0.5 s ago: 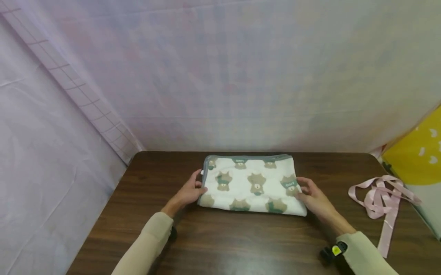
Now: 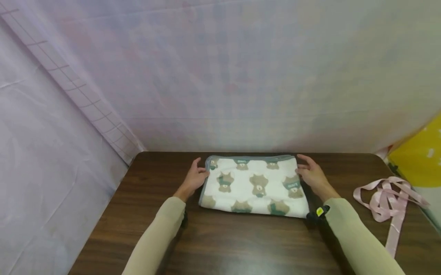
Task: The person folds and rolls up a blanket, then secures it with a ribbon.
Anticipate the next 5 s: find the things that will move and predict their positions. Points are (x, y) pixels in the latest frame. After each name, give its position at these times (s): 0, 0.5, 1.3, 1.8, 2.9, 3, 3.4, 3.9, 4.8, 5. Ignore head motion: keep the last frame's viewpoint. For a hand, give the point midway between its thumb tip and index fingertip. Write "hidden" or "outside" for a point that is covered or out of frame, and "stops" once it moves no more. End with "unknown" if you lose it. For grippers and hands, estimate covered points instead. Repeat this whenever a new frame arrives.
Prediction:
white teddy bear print blanket: (254, 186) (253, 184) (254, 186) (254, 186) (255, 199) (255, 198) (257, 198) (257, 198) (256, 205) (255, 206)
left hand: (211, 164) (213, 162) (249, 186) (248, 187) (246, 190) (247, 190) (244, 189) (250, 192) (248, 194) (247, 193)
right hand: (300, 161) (298, 159) (270, 189) (274, 190) (270, 215) (272, 213) (278, 204) (275, 190) (277, 211) (273, 221)

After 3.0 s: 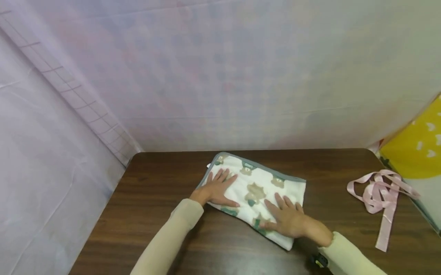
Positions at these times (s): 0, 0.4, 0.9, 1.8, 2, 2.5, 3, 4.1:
left hand: (244, 187) (242, 187) (248, 189) (245, 191) (244, 190) (246, 189) (246, 194) (252, 197)
right hand: (269, 209) (274, 200) (272, 187) (274, 207) (271, 216) (270, 218) (262, 200) (260, 207)

